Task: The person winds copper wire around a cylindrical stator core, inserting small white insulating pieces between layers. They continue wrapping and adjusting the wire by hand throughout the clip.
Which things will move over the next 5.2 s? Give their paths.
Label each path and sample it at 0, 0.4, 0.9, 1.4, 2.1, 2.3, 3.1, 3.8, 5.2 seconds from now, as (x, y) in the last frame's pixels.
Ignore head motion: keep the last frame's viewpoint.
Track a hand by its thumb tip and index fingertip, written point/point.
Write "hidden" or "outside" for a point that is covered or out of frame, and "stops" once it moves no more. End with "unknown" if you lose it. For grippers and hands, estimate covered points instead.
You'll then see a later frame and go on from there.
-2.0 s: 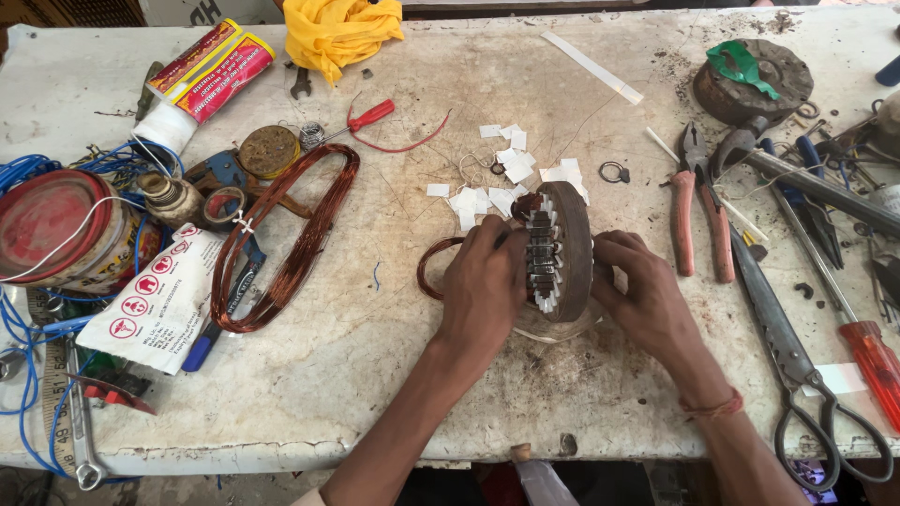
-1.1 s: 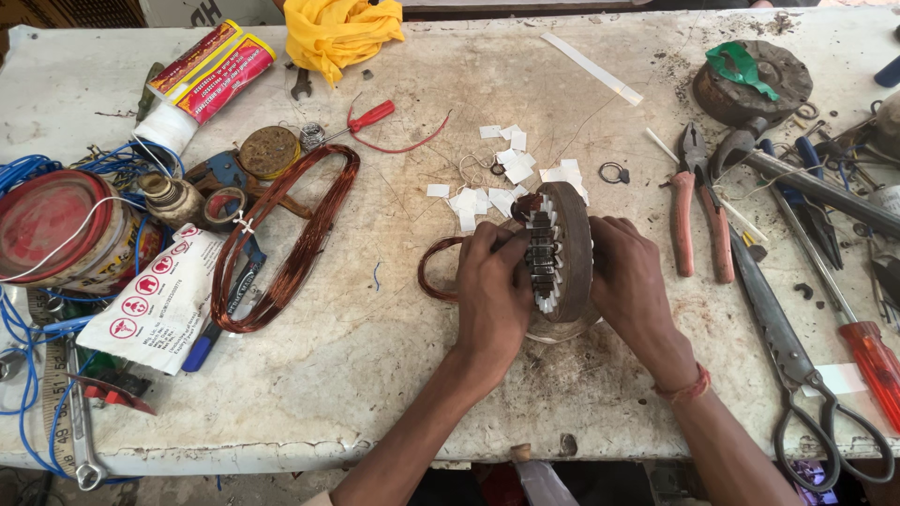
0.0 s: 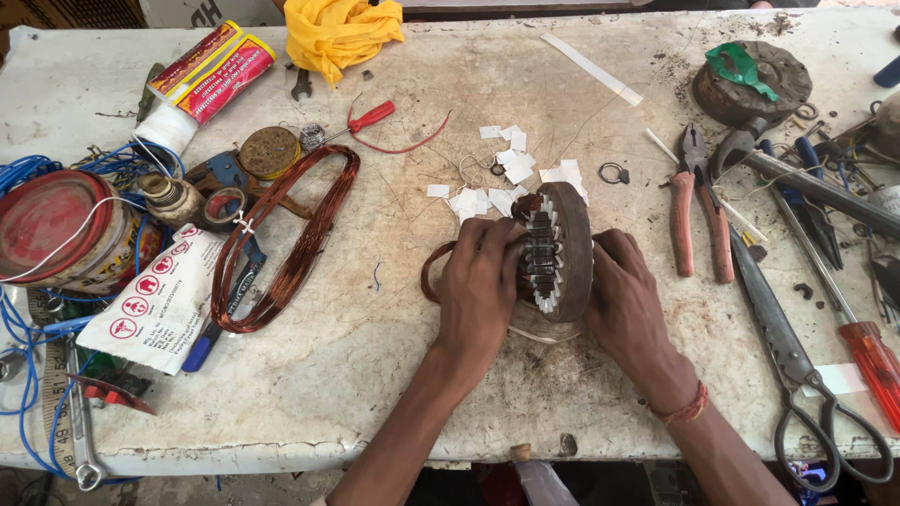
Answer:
small copper wire coil: (436, 270) (450, 261) (450, 262) (450, 262) (450, 262) (451, 262) (451, 262) (450, 262) (467, 262)
left hand: (505, 249)/(510, 227) (515, 286)/(523, 274) (516, 292)/(529, 279) (522, 294)/(522, 290) (510, 294)/(525, 282) (517, 294)/(529, 279) (524, 295)/(527, 288) (500, 293)/(525, 276) (486, 301)/(482, 284)
right hand: (579, 273)/(572, 250) (575, 277)/(563, 252) (574, 300)/(560, 284) (582, 290)/(576, 285) (581, 305)/(566, 283) (586, 300)/(566, 284) (587, 285)/(575, 271) (580, 298)/(572, 283) (547, 343)/(534, 292)

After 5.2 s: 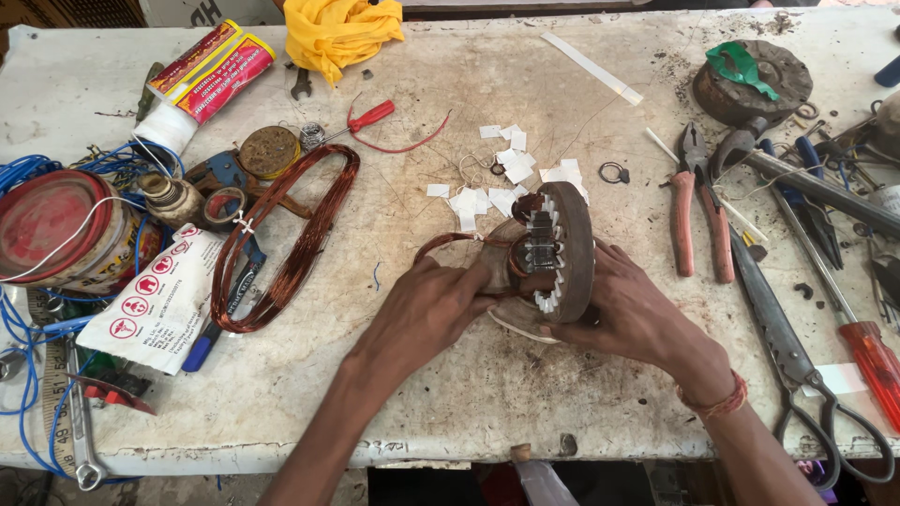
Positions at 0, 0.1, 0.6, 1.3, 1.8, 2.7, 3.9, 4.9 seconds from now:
small copper wire coil: (467, 261) (470, 264) (485, 266) (478, 267) (478, 267) (486, 292) (518, 260) (531, 257)
left hand: (486, 301)/(482, 283) (484, 309)/(480, 282) (428, 178)/(492, 214) (470, 259)/(469, 255) (464, 259)/(471, 258) (494, 248)/(493, 239) (506, 250)/(500, 259) (521, 256)/(511, 250)
right hand: (547, 343)/(534, 292) (546, 339)/(555, 312) (556, 340)/(557, 312) (551, 335)/(557, 317) (552, 336)/(553, 314) (552, 337)/(551, 311) (550, 336)/(558, 319) (570, 335)/(557, 297)

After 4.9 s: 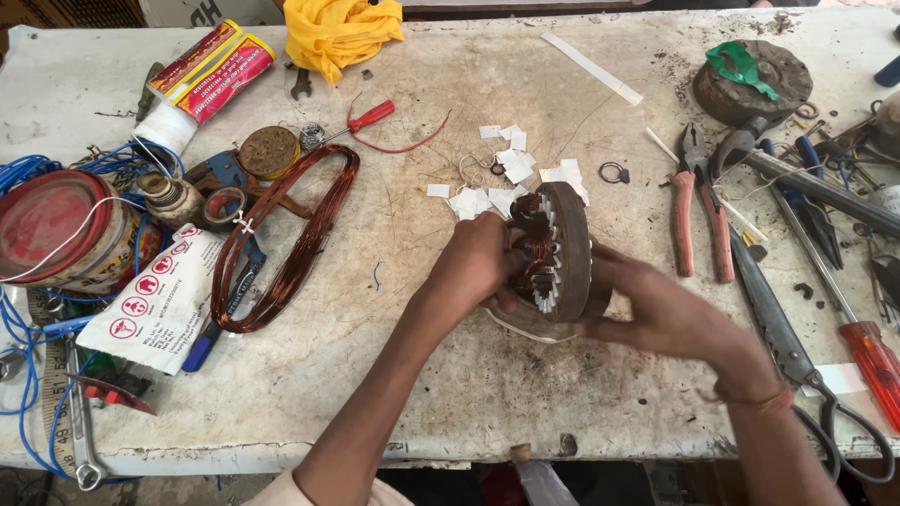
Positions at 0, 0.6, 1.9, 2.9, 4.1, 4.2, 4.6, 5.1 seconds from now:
small copper wire coil: (532, 257) (536, 257) (539, 250) (539, 247) (541, 249) (543, 249) (550, 248) (541, 246)
left hand: (521, 256)/(511, 250) (514, 251)/(515, 266) (515, 289)/(525, 266) (528, 286)/(530, 272) (535, 288)/(528, 279) (535, 288)/(530, 277) (538, 288)/(532, 276) (532, 291)/(530, 277)
right hand: (570, 335)/(557, 297) (560, 262)/(542, 237) (593, 239)/(573, 239) (577, 289)/(563, 262) (587, 289)/(573, 257) (586, 290)/(574, 263) (592, 298)/(584, 283) (589, 292)/(577, 270)

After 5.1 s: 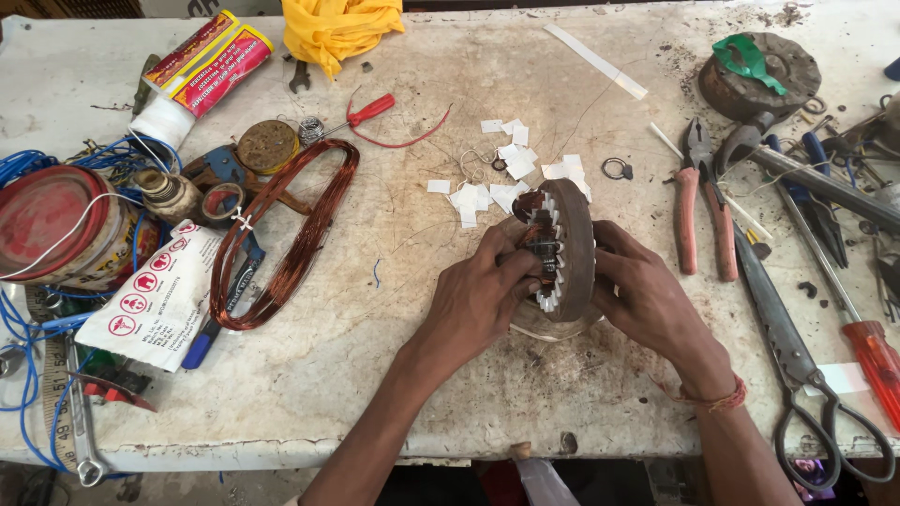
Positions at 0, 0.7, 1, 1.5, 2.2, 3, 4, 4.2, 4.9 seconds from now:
left hand: (532, 287)/(531, 273) (511, 272)/(519, 257) (506, 283)/(519, 263) (531, 284)/(530, 268) (529, 283)/(528, 269) (530, 286)/(538, 271) (525, 279)/(527, 275) (529, 283)/(528, 275) (523, 294)/(519, 280)
right hand: (589, 288)/(578, 266) (579, 286)/(577, 279) (585, 288)/(581, 253) (587, 289)/(586, 283) (591, 292)/(593, 292) (589, 292)/(581, 282) (585, 281)/(587, 281) (582, 291)/(580, 283) (584, 289)/(571, 260)

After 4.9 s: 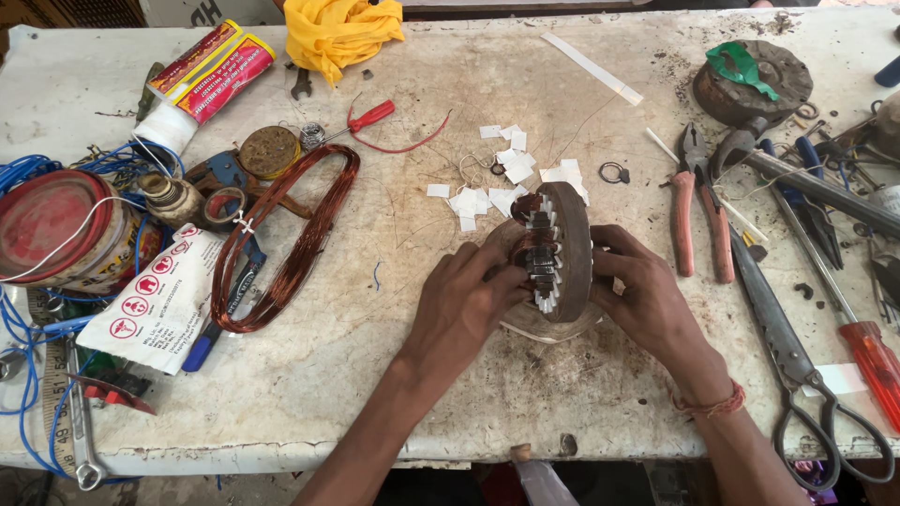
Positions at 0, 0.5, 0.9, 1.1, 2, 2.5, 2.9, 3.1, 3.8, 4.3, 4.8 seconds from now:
small white insulating paper piece: (570, 169) (570, 169) (570, 169) (571, 172) (640, 197) (590, 179) (577, 187) (563, 185) (525, 235) (522, 284) (530, 287)
small white insulating paper piece: hidden (582, 193) (582, 193) (580, 185) (604, 196) stops
left hand: (523, 298)/(519, 284) (527, 300)/(526, 285) (524, 300)/(529, 283) (524, 300)/(524, 279) (516, 291)/(523, 277) (542, 209)/(544, 179) (558, 188)/(561, 165) (557, 195)/(557, 167) (518, 237)/(518, 229) (516, 287)/(518, 274) (528, 293)/(527, 285)
right hand: (584, 293)/(570, 264) (583, 297)/(571, 272) (607, 207)/(607, 184) (555, 183)/(562, 155) (633, 161)/(637, 156) (604, 179)/(609, 150) (577, 205)/(576, 165) (576, 200)/(574, 166) (625, 195)/(628, 180) (585, 280)/(582, 241) (579, 275)/(573, 245)

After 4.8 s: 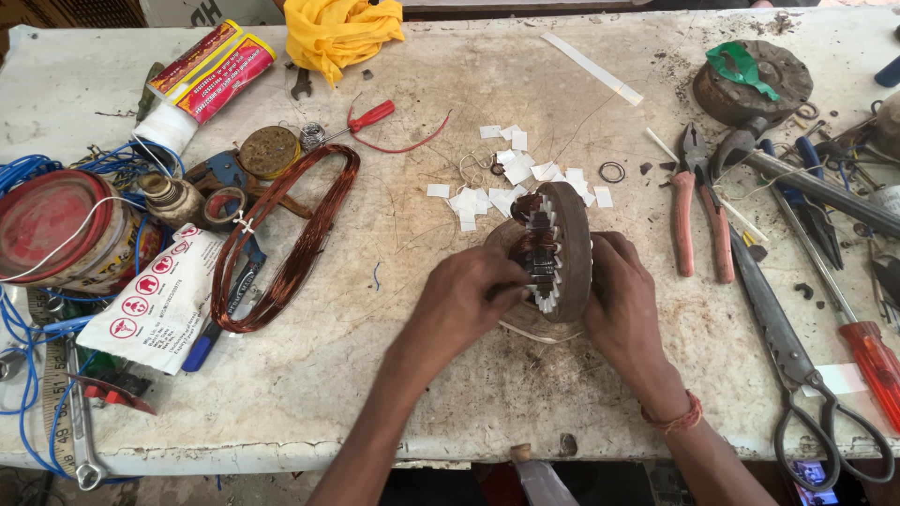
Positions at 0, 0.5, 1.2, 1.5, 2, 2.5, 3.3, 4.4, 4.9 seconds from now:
left hand: (528, 293)/(527, 286) (524, 291)/(523, 278) (526, 294)/(521, 283) (523, 295)/(527, 281) (527, 288)/(531, 284) (522, 272)/(523, 260) (515, 262)/(539, 236) (503, 260)/(520, 225) (502, 258)/(520, 250)
right hand: (579, 276)/(573, 245) (580, 278)/(577, 250) (598, 253)/(591, 234) (593, 276)/(599, 230) (591, 282)/(572, 267) (588, 259)/(567, 265) (563, 268)/(559, 225) (560, 260)/(553, 231) (570, 265)/(556, 237)

